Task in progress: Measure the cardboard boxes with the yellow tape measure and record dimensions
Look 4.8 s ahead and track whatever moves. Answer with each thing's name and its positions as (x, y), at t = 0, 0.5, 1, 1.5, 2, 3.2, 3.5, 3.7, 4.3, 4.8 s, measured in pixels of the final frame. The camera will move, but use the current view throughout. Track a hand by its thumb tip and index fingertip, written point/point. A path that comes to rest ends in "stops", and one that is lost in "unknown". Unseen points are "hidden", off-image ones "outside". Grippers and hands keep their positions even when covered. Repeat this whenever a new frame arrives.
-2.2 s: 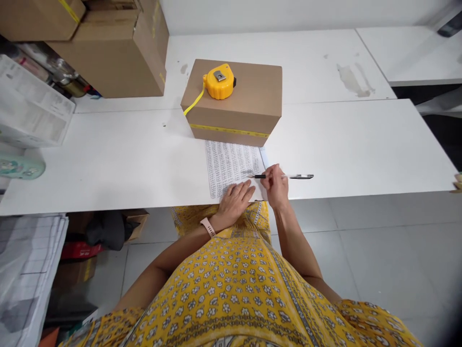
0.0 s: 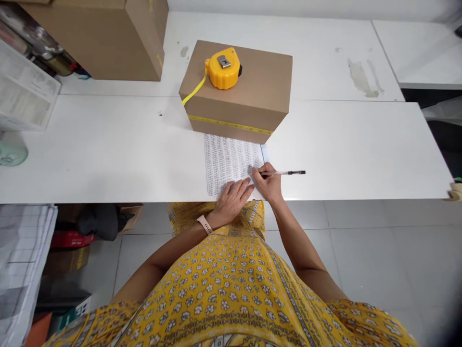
left hand: (248, 200)/(252, 186) (248, 200)/(253, 186) (248, 200)/(253, 186) (249, 200)/(253, 186) (249, 200)/(252, 185) (249, 200)/(253, 186) (249, 200)/(253, 186) (249, 200)/(254, 186) (249, 200)/(253, 186) (222, 127)/(216, 106)
right hand: (253, 168)/(261, 177) (253, 167)/(262, 177) (255, 167)/(262, 176) (255, 168)/(263, 177) (255, 167)/(262, 176) (257, 167)/(263, 176) (257, 167)/(263, 176) (256, 166)/(263, 176) (260, 165)/(266, 175) (298, 165)/(289, 153)

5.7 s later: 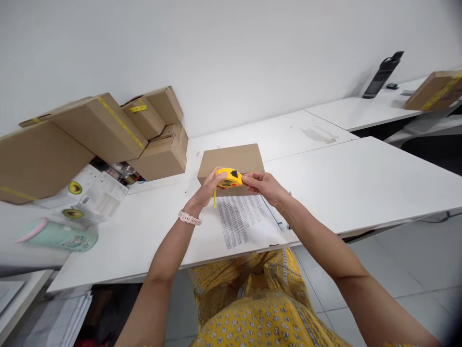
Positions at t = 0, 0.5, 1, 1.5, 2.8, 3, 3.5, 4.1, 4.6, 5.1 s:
yellow tape measure: (230, 177) (206, 168) (191, 162) (190, 162) (234, 197) (212, 199) (185, 183) (235, 236) stops
right hand: (240, 176)/(243, 180) (258, 150)/(265, 155) (257, 157)/(259, 157) (259, 156)/(262, 161) (227, 145)/(232, 149) (248, 133)/(248, 139) (249, 151)/(252, 149) (247, 149)/(243, 153) (242, 153)/(227, 150) (241, 155)/(226, 152)

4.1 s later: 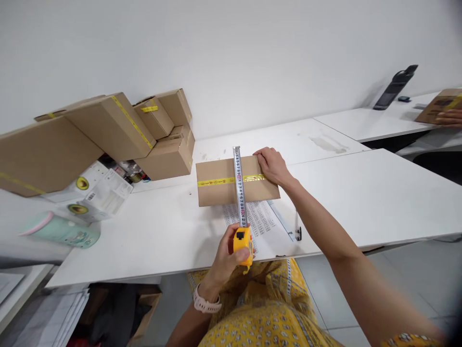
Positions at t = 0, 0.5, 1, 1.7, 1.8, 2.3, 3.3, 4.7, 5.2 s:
yellow tape measure: (243, 245) (246, 250) (244, 247) (192, 239) (192, 238) (192, 208) (240, 237) (214, 176) (214, 176)
cardboard box with yellow tape stripe: (237, 180) (236, 181) (236, 180) (240, 204) (241, 204) (230, 184) stops
left hand: (250, 249)/(246, 229) (252, 252)/(249, 235) (252, 251)/(247, 232) (190, 236)/(184, 228) (191, 235)/(187, 227) (198, 207)/(187, 198) (251, 255)/(237, 210) (280, 256)/(279, 240) (280, 256)/(279, 241)
right hand: (257, 155)/(253, 159) (252, 159)/(236, 155) (251, 161)/(236, 157) (265, 219)/(264, 207) (283, 206)/(279, 192) (261, 174)/(260, 167) (291, 231)/(292, 245) (274, 220)/(279, 224) (275, 222)/(283, 228)

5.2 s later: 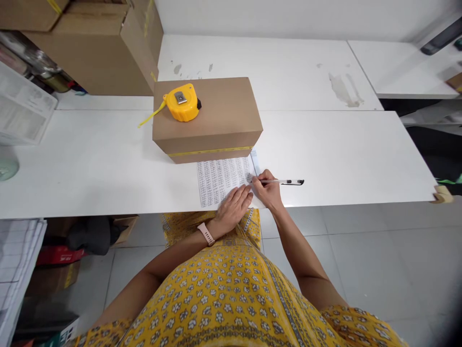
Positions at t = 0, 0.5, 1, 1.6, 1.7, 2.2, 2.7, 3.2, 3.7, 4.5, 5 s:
black and clear pen: (279, 182) (277, 182) (278, 182) (278, 182) (278, 181) (282, 181) (280, 180) (279, 180) (280, 180) (281, 180) (290, 181)
right hand: (253, 177)/(260, 183) (252, 177)/(259, 183) (253, 177)/(260, 183) (253, 177)/(261, 183) (253, 177)/(260, 183) (255, 176)/(263, 182) (255, 176)/(262, 182) (256, 176)/(262, 183) (256, 177)/(263, 183) (257, 176)/(263, 182) (265, 171)/(269, 178)

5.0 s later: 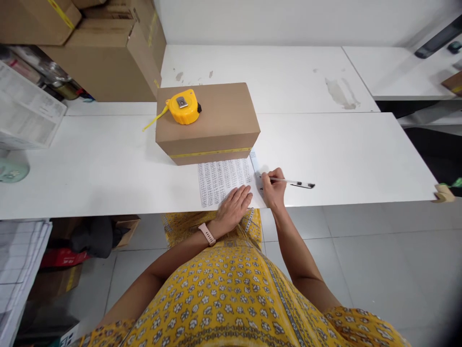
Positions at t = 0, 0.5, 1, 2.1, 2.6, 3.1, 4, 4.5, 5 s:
yellow tape measure: (184, 107) (187, 111) (222, 163) (123, 115) (138, 115) (197, 211) (226, 174) (161, 171) (166, 175)
black and clear pen: (288, 181) (274, 175) (268, 185) stops
left hand: (248, 208)/(251, 195) (194, 119)/(185, 97) (219, 154)/(220, 143) (113, 97)/(124, 108) (130, 96)/(140, 110) (185, 213)/(202, 192) (231, 164)/(234, 166) (154, 168)/(152, 159) (168, 182)/(163, 155)
right hand: (263, 172)/(268, 178) (289, 170)/(282, 159) (269, 160)/(253, 160) (245, 101)/(253, 111) (242, 102)/(251, 115) (230, 80)/(239, 94) (206, 77)/(214, 91) (253, 121)/(248, 114) (238, 88)/(234, 88)

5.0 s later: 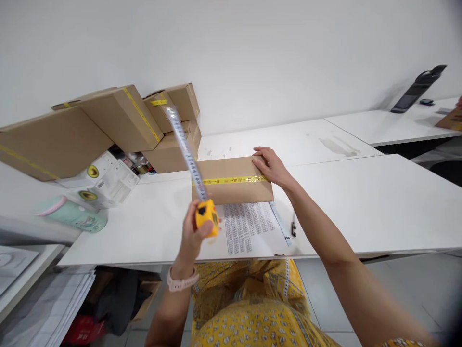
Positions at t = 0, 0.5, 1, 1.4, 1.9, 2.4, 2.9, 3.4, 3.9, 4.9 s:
yellow tape measure: (206, 218) (238, 245) (240, 247) (240, 247) (235, 257) (240, 257) (252, 272) (243, 248) (216, 222) (214, 223)
cardboard box with yellow tape stripe: (232, 180) (232, 180) (232, 179) (231, 180) (232, 198) (241, 182) (245, 179) stops
black and clear pen: (294, 225) (294, 225) (294, 225) (294, 225) (294, 225) (294, 225) (294, 225) (294, 225) (299, 215) (287, 233)
left hand: (215, 218)/(209, 202) (244, 246)/(242, 231) (248, 251)/(246, 235) (249, 254)/(245, 236) (244, 271)/(234, 242) (248, 270)/(239, 241) (259, 294)/(253, 254) (249, 262)/(235, 228) (223, 228)/(221, 213) (271, 257)/(268, 242)
right hand: (254, 159)/(251, 158) (255, 159)/(245, 157) (248, 160)/(234, 156) (250, 161)/(235, 156) (252, 193)/(245, 185) (260, 193)/(256, 184) (288, 177)/(275, 167) (275, 226)/(269, 222) (297, 211)/(297, 205) (266, 226)/(267, 229)

